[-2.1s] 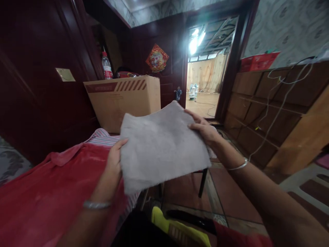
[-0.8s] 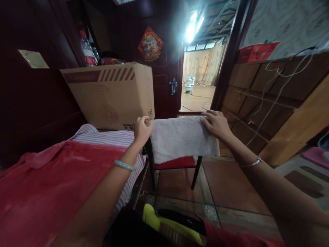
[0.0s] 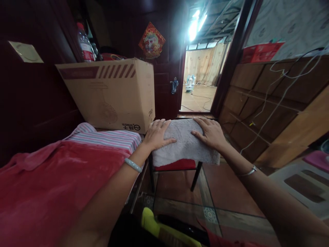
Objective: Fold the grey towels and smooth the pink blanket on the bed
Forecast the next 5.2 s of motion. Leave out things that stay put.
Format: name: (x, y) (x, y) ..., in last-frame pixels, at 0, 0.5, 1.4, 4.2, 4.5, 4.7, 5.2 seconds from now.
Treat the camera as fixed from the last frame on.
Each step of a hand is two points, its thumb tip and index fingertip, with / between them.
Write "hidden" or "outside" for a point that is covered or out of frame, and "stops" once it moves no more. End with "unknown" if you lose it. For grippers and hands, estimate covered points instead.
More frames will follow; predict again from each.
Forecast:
grey towel: (185, 141) (178, 142) stops
left hand: (175, 139)/(170, 121) (147, 159)/(145, 139) unknown
right hand: (191, 130)/(193, 119) (192, 133)/(191, 121) (104, 184)/(101, 183) unknown

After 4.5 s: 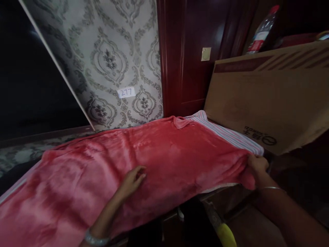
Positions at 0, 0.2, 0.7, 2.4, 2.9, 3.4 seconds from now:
pink fleece blanket: hidden (129, 169) (130, 160) (137, 154) (134, 170) (123, 184)
left hand: (144, 174)/(146, 170) (146, 164)/(146, 156) (152, 163)/(152, 155) (155, 170)/(156, 160) (144, 175)/(148, 170) outside

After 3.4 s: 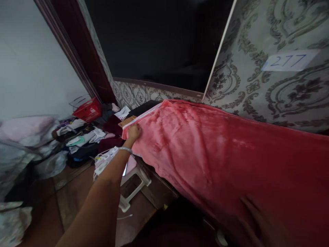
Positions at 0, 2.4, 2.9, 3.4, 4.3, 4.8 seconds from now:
pink fleece blanket: (226, 163) (217, 159) (216, 156) (216, 152) (213, 155) (211, 156)
left hand: (138, 127)/(139, 126) (135, 120)/(133, 124) unknown

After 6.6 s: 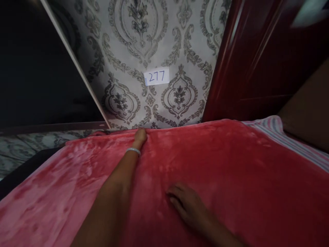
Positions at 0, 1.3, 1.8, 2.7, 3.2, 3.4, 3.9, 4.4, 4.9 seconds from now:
pink fleece blanket: (154, 189) (164, 170) (168, 171) (171, 171) (170, 170) (169, 171) (167, 173) (153, 177) (150, 193)
left hand: (143, 132)/(145, 131) (151, 141)/(149, 135) (152, 142)/(150, 134) (152, 142)/(149, 136) (151, 142)/(149, 135) (152, 143)/(149, 136) (153, 141)/(150, 134) unknown
right hand: (172, 197)/(166, 198) (254, 127)/(253, 129) (264, 131)/(264, 132) (271, 135)/(271, 134) (249, 124)/(252, 126) (256, 125)/(258, 126) (274, 131)/(272, 135) outside outside

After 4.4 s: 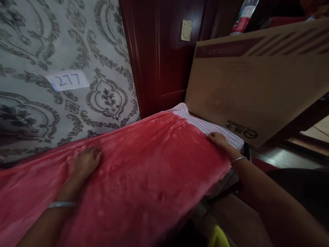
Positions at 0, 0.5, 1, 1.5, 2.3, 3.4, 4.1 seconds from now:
pink fleece blanket: (100, 192) (87, 210) (80, 228) (79, 220) (85, 232) (90, 225) (95, 204)
right hand: (207, 135)/(207, 138) (220, 135)/(220, 137) (226, 143)/(227, 145) (230, 148)/(230, 148) (197, 160)/(196, 150) (198, 183)/(191, 181) (202, 144)/(201, 138)

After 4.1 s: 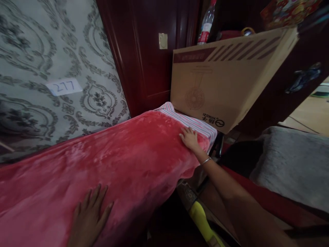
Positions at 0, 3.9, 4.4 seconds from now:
pink fleece blanket: (90, 182) (113, 190) (110, 194)
left hand: (107, 204)/(104, 188) outside (35, 207)/(32, 199)

